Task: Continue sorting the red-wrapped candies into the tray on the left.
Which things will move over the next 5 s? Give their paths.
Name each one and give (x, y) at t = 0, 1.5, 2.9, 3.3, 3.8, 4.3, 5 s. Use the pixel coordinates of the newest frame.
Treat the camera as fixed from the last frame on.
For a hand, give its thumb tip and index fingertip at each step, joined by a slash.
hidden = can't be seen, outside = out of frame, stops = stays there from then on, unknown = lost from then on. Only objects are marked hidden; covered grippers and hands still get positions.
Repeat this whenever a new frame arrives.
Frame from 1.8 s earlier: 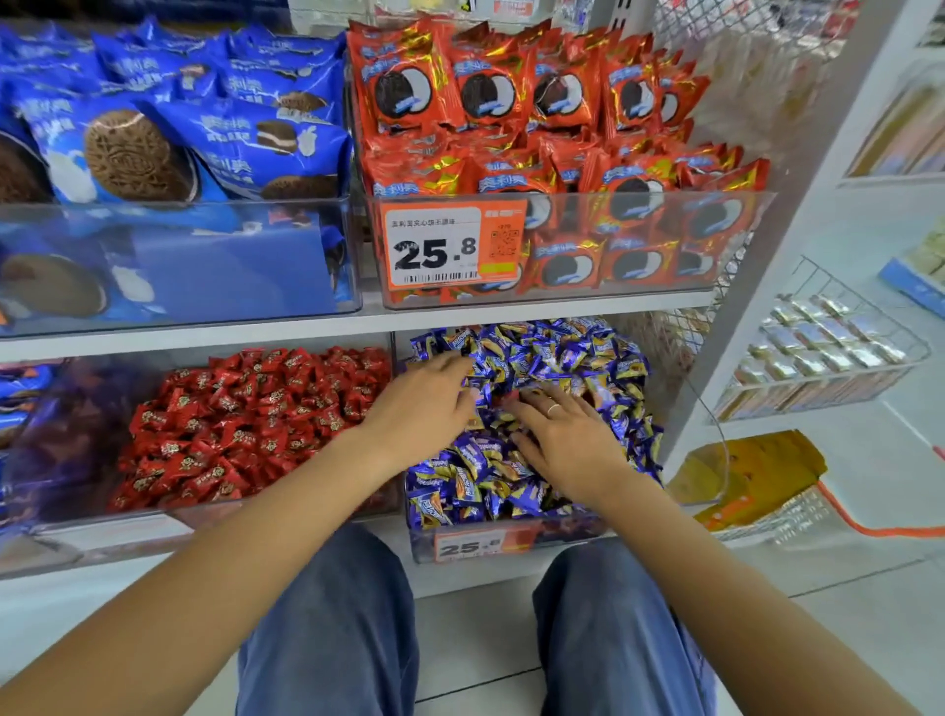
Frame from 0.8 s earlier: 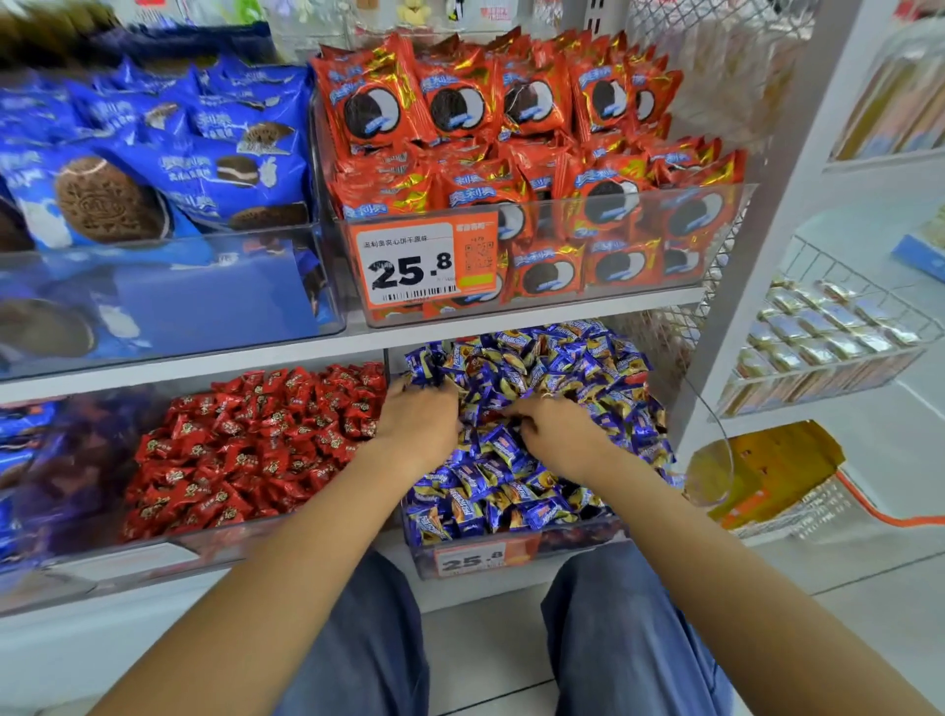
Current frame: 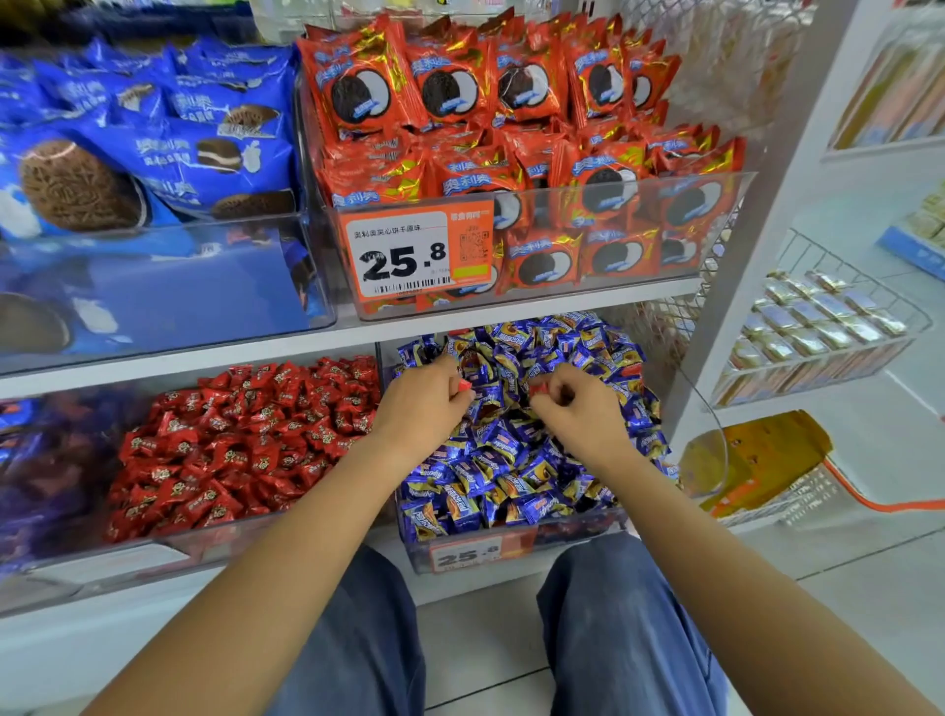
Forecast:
bunch of red-wrapped candies: (462, 387) (500, 399) (442, 391) (431, 410) (424, 403) (425, 388) (455, 400)
bunch of red-wrapped candies: (540, 388) (634, 371) (602, 370) (479, 397) (504, 393) (532, 389) (557, 403)
left hand: (468, 384)/(451, 388) (481, 394)/(491, 387) (445, 387)/(457, 388) (461, 403)/(422, 406) (453, 393)/(417, 414) (458, 388)/(419, 409) (480, 410)/(453, 410)
right hand: (539, 401)/(557, 407) (650, 373)/(647, 392) (586, 373)/(600, 378) (480, 403)/(482, 407) (463, 440)/(460, 418) (518, 403)/(533, 406) (541, 403)/(569, 422)

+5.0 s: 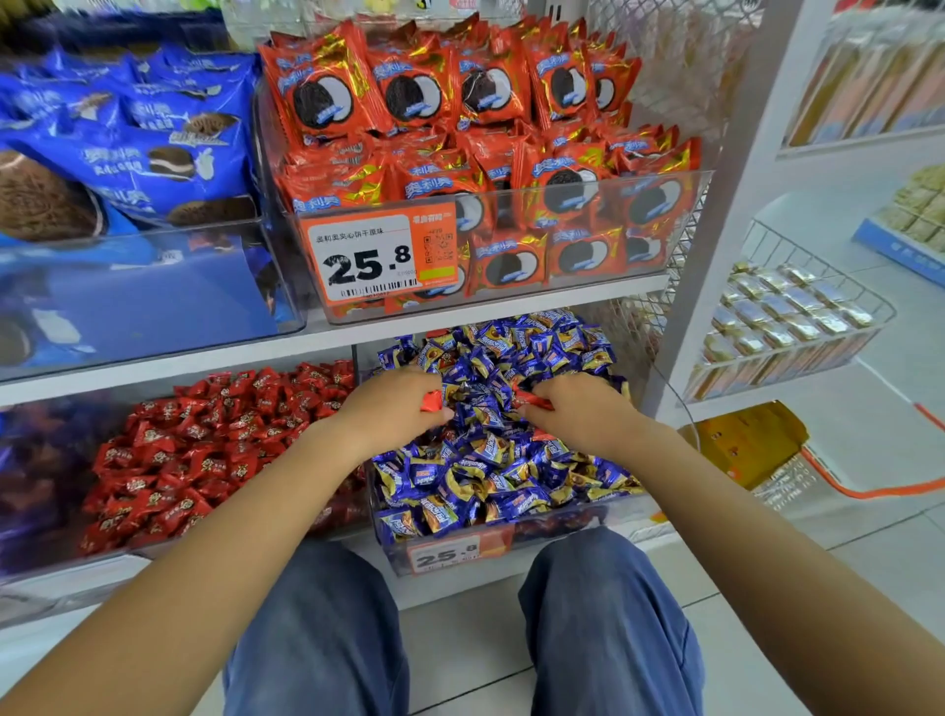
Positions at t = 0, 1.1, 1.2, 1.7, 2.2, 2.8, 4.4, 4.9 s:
bunch of red-wrapped candies: (431, 402) (243, 432) (201, 451) hidden hidden hidden hidden hidden
bunch of red-wrapped candies: (533, 402) (369, 397) (303, 407) hidden hidden hidden hidden hidden
left hand: (457, 411)/(430, 412) (275, 418)/(272, 426) (238, 441)/(228, 450) (214, 438)/(208, 422) (409, 430)/(387, 382) (376, 438)/(393, 396) (373, 454)/(405, 419) (370, 460)/(404, 428)
right hand: (517, 402)/(545, 420) (361, 407)/(396, 429) (293, 412)/(321, 434) (338, 442)/(342, 420) (441, 505)/(431, 469) (488, 396)/(481, 370) (451, 464)/(448, 444) unknown

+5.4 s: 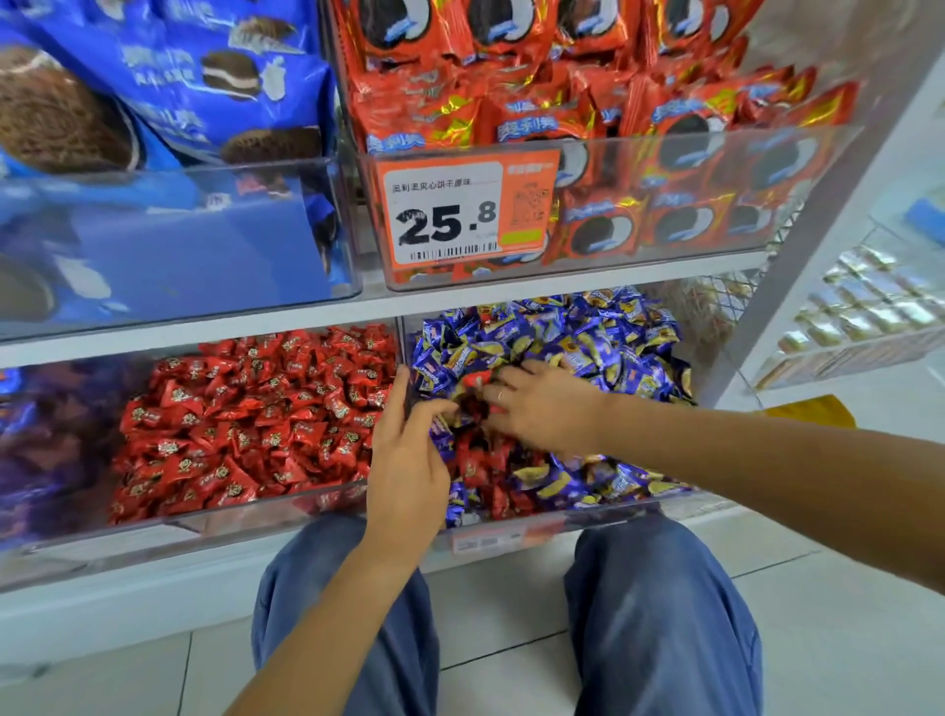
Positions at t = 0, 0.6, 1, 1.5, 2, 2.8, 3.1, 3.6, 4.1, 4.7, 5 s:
bunch of red-wrapped candies: hidden hidden hidden (591, 361) (561, 368) (508, 381) (508, 378) (507, 374) (526, 364) (495, 421) (482, 402)
bunch of red-wrapped candies: hidden (614, 374) (614, 374) (622, 375) (629, 375) (626, 377) (568, 408) (577, 394) (561, 400) (544, 406) (556, 395)
left hand: (418, 441)/(453, 405) (419, 431)/(456, 407) (587, 387)/(583, 342) (601, 366)/(602, 345) (509, 329)/(524, 342) (535, 373)/(522, 379) (560, 423)/(555, 380) (542, 364)/(512, 362) (549, 353)/(517, 359) (498, 417)/(490, 407) (497, 388)/(474, 413)
right hand: (533, 441)/(512, 428) (667, 359)/(641, 354) (677, 374)/(661, 345) (664, 362)/(651, 343) (638, 363)/(619, 353) (592, 362)/(619, 374) (573, 386)/(557, 367) (562, 392)/(565, 364) (626, 362)/(638, 401) (553, 404)/(552, 394) (544, 392)/(544, 386)

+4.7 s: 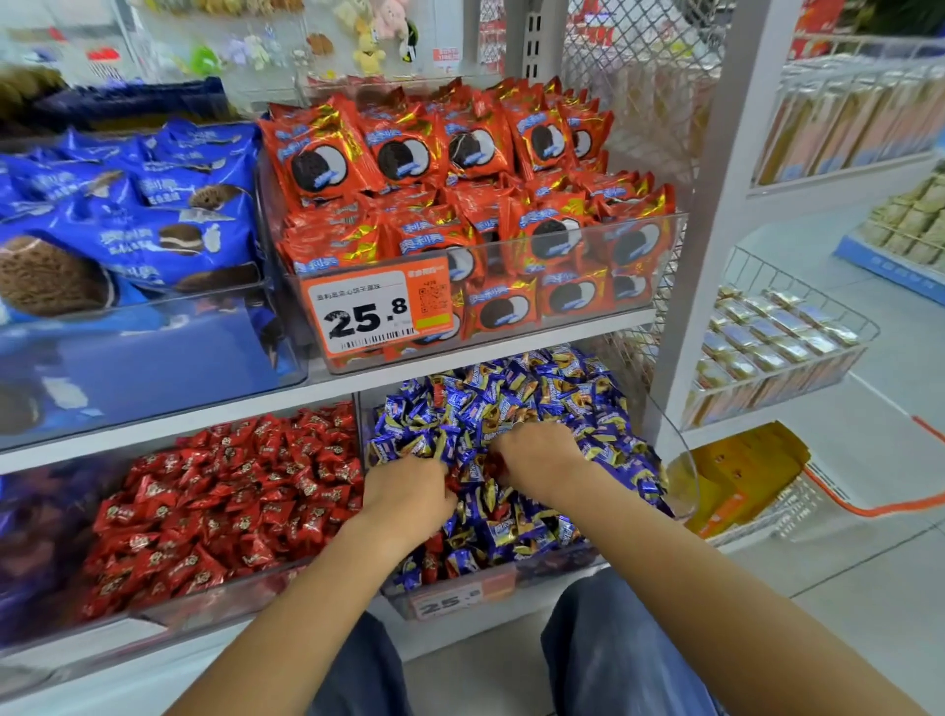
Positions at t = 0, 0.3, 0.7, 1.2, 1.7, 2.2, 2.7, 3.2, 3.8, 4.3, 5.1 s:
bunch of red-wrapped candies: (450, 481) (432, 464) (454, 462) (397, 466) (334, 469) hidden hidden hidden hidden hidden hidden
bunch of red-wrapped candies: (495, 462) (503, 450) (544, 429) (551, 441) (394, 457) hidden hidden hidden hidden hidden hidden
bunch of red-wrapped candies: hidden hidden hidden hidden hidden hidden hidden hidden (458, 480) (458, 480) (449, 457)
bunch of red-wrapped candies: hidden hidden hidden hidden hidden hidden hidden hidden (486, 473) (486, 473) (520, 470)
left hand: (452, 477)/(446, 469) (445, 450)/(426, 475) (465, 455)/(470, 449) (466, 457)/(493, 435) (338, 448)/(340, 467) (174, 484)/(184, 485) (391, 465)/(363, 420) (379, 472)/(360, 423) (378, 473)/(363, 421) (433, 460)/(449, 443) (454, 452)/(460, 442)
right hand: (505, 460)/(504, 450) (493, 449)/(495, 444) (540, 417)/(551, 431) (554, 435)/(559, 442) (395, 445)/(400, 458) (253, 465)/(260, 468) (454, 504)/(440, 505) (434, 544)/(389, 515) (484, 457)/(462, 436) (553, 431)/(539, 411) (512, 481)/(509, 456)

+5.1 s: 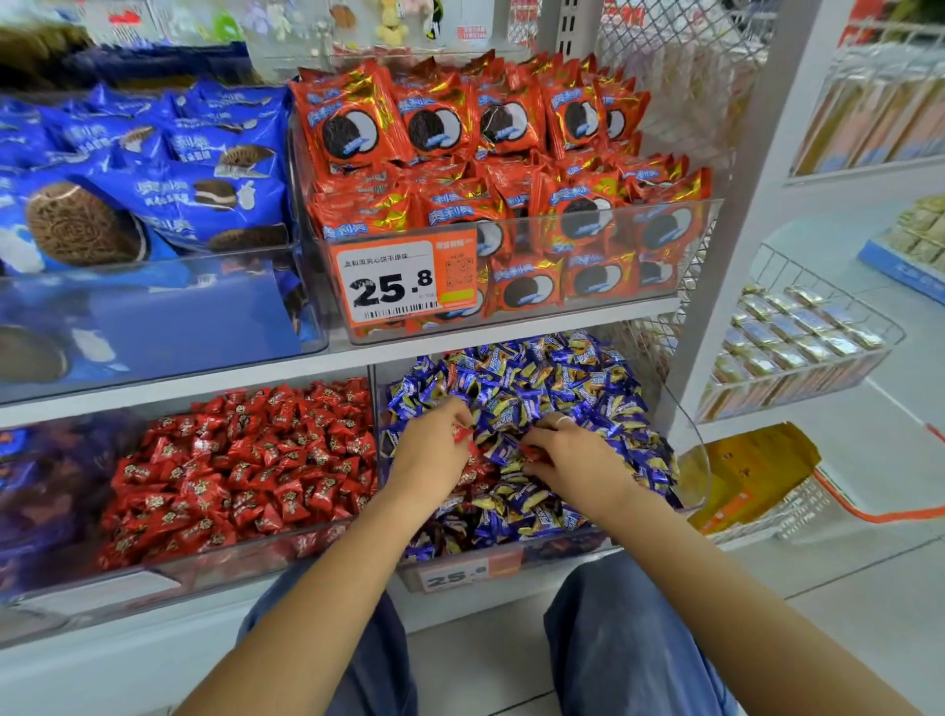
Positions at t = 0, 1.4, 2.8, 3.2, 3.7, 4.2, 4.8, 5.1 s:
bunch of red-wrapped candies: (462, 435) hidden (348, 432) hidden hidden hidden hidden hidden
bunch of red-wrapped candies: (532, 453) hidden (456, 407) hidden hidden hidden hidden hidden
left hand: (467, 432)/(474, 422) (476, 494)/(475, 459) (361, 397)/(361, 399) (192, 408)/(216, 409) (369, 456)/(362, 424) (388, 476)/(378, 425) stops
right hand: (523, 463)/(520, 439) (539, 466)/(521, 444) (448, 415)/(464, 417) (273, 419)/(281, 399) (488, 449)/(475, 443) (440, 543)/(412, 551) (491, 497)/(465, 490) (513, 456)/(505, 445)

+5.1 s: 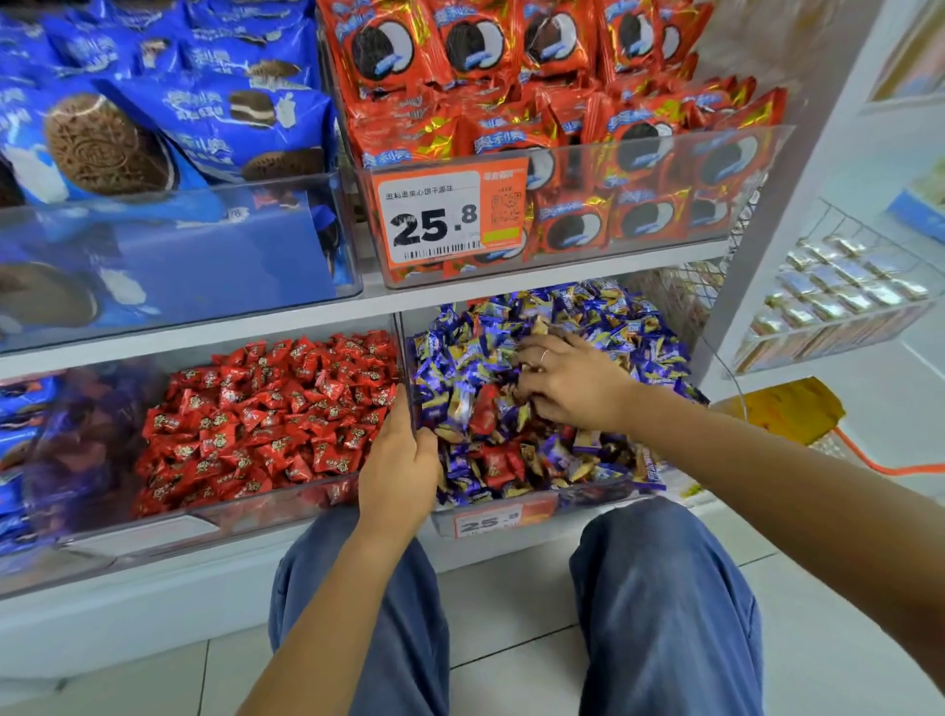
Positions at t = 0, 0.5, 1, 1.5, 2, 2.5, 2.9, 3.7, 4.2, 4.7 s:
bunch of red-wrapped candies: (498, 464) (498, 464) (498, 464) hidden hidden hidden (533, 387) (514, 400) (481, 385) hidden
bunch of red-wrapped candies: hidden (549, 437) (549, 437) (547, 433) (567, 400) (604, 389) (604, 388) (605, 387) hidden hidden
left hand: (423, 428)/(410, 378) (423, 427)/(416, 380) (429, 416)/(390, 370) (506, 467)/(505, 425) (491, 475)/(489, 459) (485, 415)/(493, 421) (539, 390)/(530, 364) (511, 389)/(531, 378) (489, 399)/(490, 395) (452, 461)/(463, 443)
right hand: (542, 407)/(534, 396) (572, 347)/(555, 346) (567, 401)/(555, 398) (564, 433)/(537, 414) (567, 419)/(581, 406) (570, 400)/(589, 396) (547, 437)/(546, 432) (586, 389)/(578, 393) (556, 449)/(551, 448) (564, 446)/(552, 449)

